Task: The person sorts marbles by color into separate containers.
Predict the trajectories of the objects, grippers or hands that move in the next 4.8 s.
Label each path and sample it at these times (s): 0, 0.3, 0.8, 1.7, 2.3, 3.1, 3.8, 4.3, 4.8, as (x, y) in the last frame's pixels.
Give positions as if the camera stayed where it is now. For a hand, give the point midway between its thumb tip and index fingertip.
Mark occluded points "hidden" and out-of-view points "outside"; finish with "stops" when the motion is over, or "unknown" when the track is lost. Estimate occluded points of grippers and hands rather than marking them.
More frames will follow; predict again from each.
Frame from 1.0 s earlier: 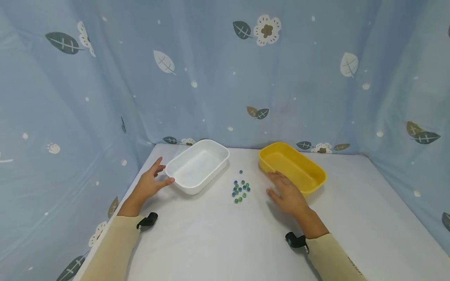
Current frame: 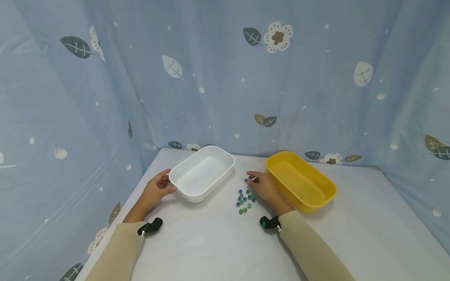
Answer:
blue glass marble: (246, 180) (246, 180) (246, 180) (235, 167) (232, 165) (230, 164) (219, 169) stops
right hand: (247, 179) (244, 180) (243, 181) (233, 167) (229, 165) (228, 166) (241, 171) (250, 182) (253, 195)

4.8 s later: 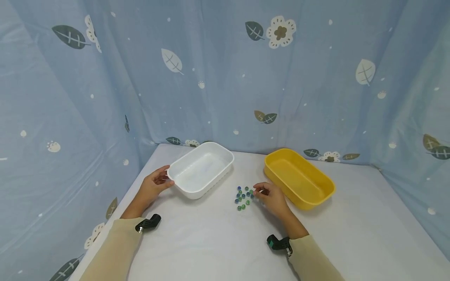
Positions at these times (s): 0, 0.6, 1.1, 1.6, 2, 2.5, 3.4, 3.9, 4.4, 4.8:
blue glass marble: (252, 196) (252, 196) (253, 196) (253, 192) (244, 183) (238, 172) (233, 159) (216, 178) stops
right hand: (253, 192) (252, 197) (250, 200) (250, 193) (242, 184) (235, 173) (229, 160) (234, 164) (244, 173) (249, 183)

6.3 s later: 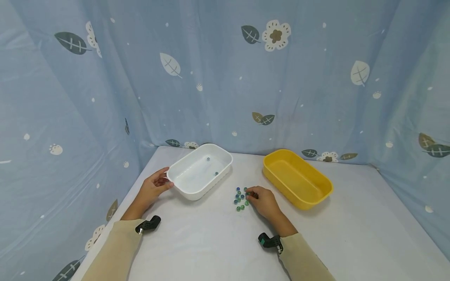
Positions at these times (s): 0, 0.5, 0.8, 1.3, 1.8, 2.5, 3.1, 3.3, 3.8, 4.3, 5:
blue glass marble: (247, 194) (244, 185) (237, 176) (232, 164) (230, 159) (209, 166) stops
right hand: (245, 196) (243, 187) (236, 177) (231, 165) (228, 160) (233, 163) (243, 178) (244, 182) (242, 193) (240, 196) (239, 198)

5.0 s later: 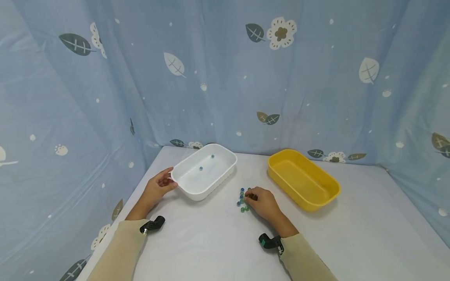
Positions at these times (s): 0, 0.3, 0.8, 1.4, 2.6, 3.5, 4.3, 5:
blue glass marble: (246, 197) (246, 196) (245, 194) (241, 178) (233, 159) hidden (197, 178) (197, 178)
right hand: (244, 199) (243, 199) (244, 194) (240, 178) (232, 160) (236, 164) (242, 184) (239, 201)

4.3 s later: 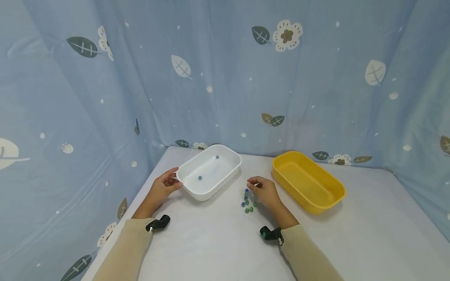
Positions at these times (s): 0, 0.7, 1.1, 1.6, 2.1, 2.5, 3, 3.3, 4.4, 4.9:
blue glass marble: (243, 205) (243, 205) (243, 205) (243, 204) (243, 203) (243, 203) (243, 195) (239, 192) (224, 177) (222, 174)
right hand: (247, 184) (244, 201) (241, 206) (241, 207) (242, 206) (241, 204) (242, 198) (236, 194) (220, 178) (219, 177)

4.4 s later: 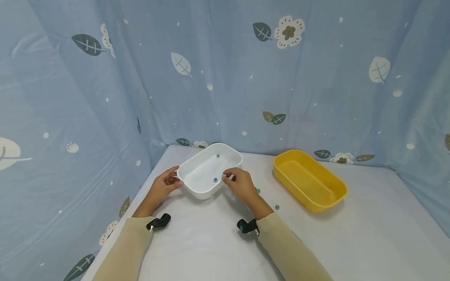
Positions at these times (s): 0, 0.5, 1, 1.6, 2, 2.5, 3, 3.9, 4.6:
blue glass marble: (224, 176) (222, 173) (209, 181) stops
right hand: (221, 177) (220, 176) (223, 175) (236, 177) (247, 176) (250, 183) (247, 188) (246, 189) (248, 184)

